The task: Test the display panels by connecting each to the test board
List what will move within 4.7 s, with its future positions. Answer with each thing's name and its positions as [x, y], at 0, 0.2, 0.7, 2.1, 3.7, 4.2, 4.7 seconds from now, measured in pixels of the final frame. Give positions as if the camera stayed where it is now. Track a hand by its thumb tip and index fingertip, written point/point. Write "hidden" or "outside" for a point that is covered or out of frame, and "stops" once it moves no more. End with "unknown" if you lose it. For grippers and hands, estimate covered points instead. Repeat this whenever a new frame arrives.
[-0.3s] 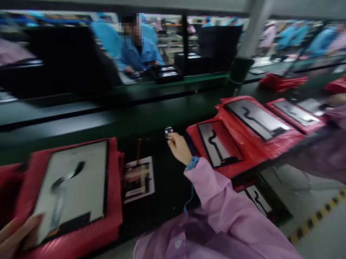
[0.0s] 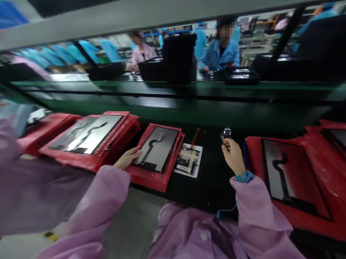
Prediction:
display panel with black ribbon cable: [292, 176] [292, 176] [292, 176] [225, 175] [225, 166] [219, 167] [223, 172]
red bubble wrap sleeve: [289, 182] [289, 182] [287, 184] [222, 183] [221, 169] [215, 169] [220, 179]
blue marker pen: [246, 155] [246, 155] [246, 155] [246, 155] hidden hidden [241, 195]
right hand: [224, 146]/[222, 142] [222, 148]/[220, 144] [260, 198]/[266, 189] [243, 201]/[245, 191] unknown

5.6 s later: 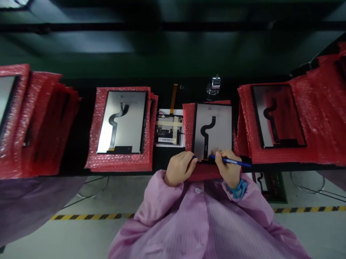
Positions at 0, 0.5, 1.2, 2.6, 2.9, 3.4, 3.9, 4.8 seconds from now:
blue marker pen: [231, 161] [333, 155] [322, 151] [219, 162] [226, 115] [238, 94] [237, 100] [235, 111]
orange test board flex cable: [174, 98] [174, 98] [174, 98] [174, 98] [174, 98] [174, 98] [175, 94] [170, 88]
right hand: [218, 153]/[221, 162] [316, 141]/[316, 149] [305, 139]/[306, 147] [201, 166]/[190, 159] [213, 117]/[208, 116] [232, 109]/[242, 90] [224, 107]/[224, 97] [205, 139]/[206, 116]

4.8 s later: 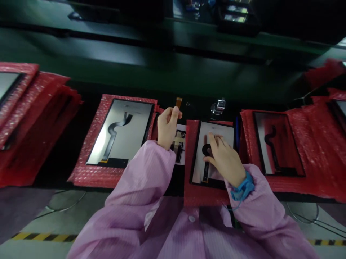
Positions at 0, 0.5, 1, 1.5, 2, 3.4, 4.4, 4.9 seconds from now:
orange test board flex cable: [178, 106] [180, 109] [188, 122] hidden hidden hidden hidden hidden
left hand: [177, 105]/[181, 116] [182, 109]/[183, 112] [189, 122]/[193, 124] [195, 133]/[196, 134] [192, 139]/[195, 143] [192, 138]/[192, 143] [192, 140]/[191, 146] [191, 140]/[191, 146]
right hand: [205, 158]/[208, 134] [205, 159]/[208, 136] [204, 150]/[208, 126] [203, 143]/[200, 138] [197, 146]/[198, 142] [197, 144]/[194, 149] [196, 145]/[193, 150] [196, 145]/[191, 149]

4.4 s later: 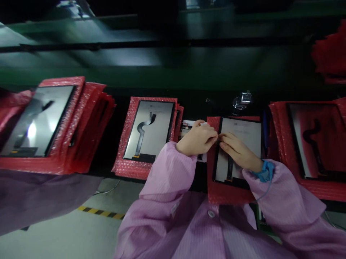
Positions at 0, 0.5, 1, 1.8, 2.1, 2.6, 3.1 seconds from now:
left hand: [215, 138]/[214, 144] [214, 138]/[214, 144] [214, 138]/[213, 143] [215, 138]/[214, 144] [214, 140]/[214, 145] [219, 144]/[217, 147] [217, 143]/[214, 145]

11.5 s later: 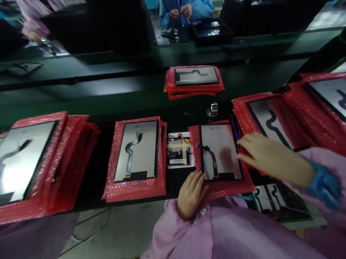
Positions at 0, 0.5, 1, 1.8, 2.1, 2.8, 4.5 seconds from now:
display panel with black ribbon cable: [220, 152] [219, 148] [220, 146] [216, 148] [216, 148] [217, 148] [190, 142]
left hand: [208, 185]/[206, 175] [201, 176]/[204, 169] [200, 177]/[204, 170] [204, 181]/[205, 169] [191, 165]/[187, 155] [195, 165]/[190, 153] [168, 150]/[177, 141]
right hand: [235, 146]/[239, 141] [233, 173]/[235, 162] [236, 164]/[235, 163] [233, 164]/[230, 160] [234, 163]/[230, 160] [235, 163]/[233, 160] [197, 169]/[206, 142]

